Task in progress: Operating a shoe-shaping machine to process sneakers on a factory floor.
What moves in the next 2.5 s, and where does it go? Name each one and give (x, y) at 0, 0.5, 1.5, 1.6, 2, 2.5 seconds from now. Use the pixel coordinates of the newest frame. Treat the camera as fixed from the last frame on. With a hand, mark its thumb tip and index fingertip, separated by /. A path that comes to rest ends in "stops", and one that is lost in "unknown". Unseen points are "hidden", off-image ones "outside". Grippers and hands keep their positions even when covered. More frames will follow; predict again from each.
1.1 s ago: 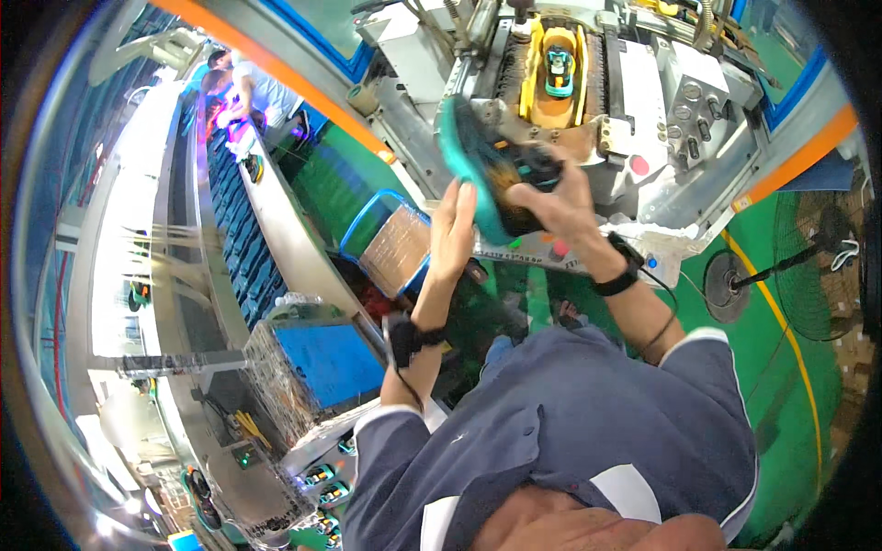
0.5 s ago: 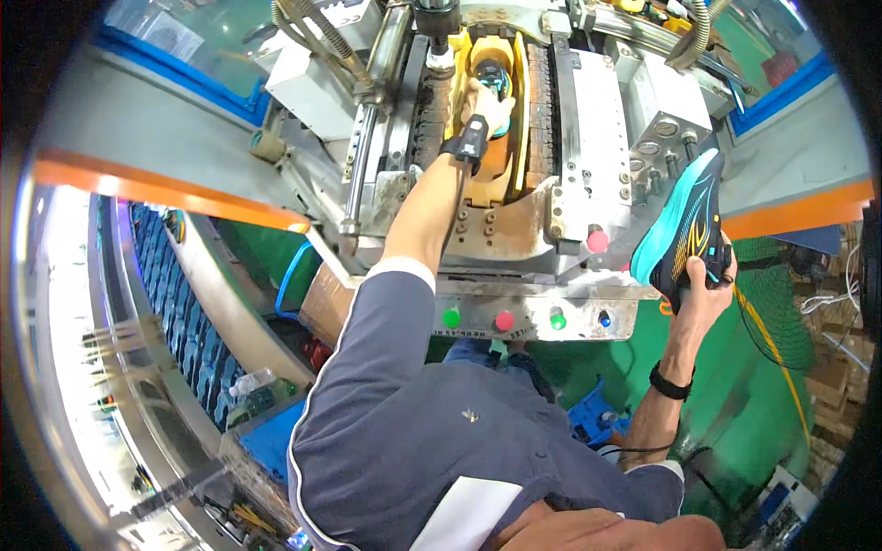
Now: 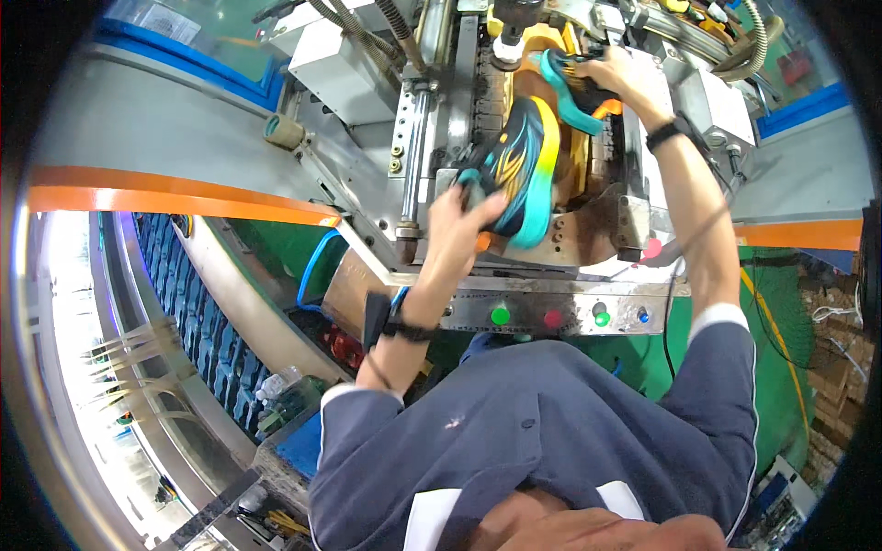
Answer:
black sneaker with teal and yellow sole: (576, 91) (532, 93) hidden hidden hidden hidden
black sneaker with teal and yellow sole: (515, 174) (383, 370) (419, 510) (413, 516) (389, 516) (395, 535)
left hand: (501, 194)/(492, 179) (398, 391)/(380, 375) (423, 499)/(423, 496) (416, 507)/(416, 505) (401, 520)/(408, 522) (399, 550)/outside
right hand: (586, 70)/(605, 66) (523, 99)/(540, 76) (367, 336)/(358, 326) (328, 369)/(319, 357) (240, 384)/(232, 367) (242, 367)/(242, 349)

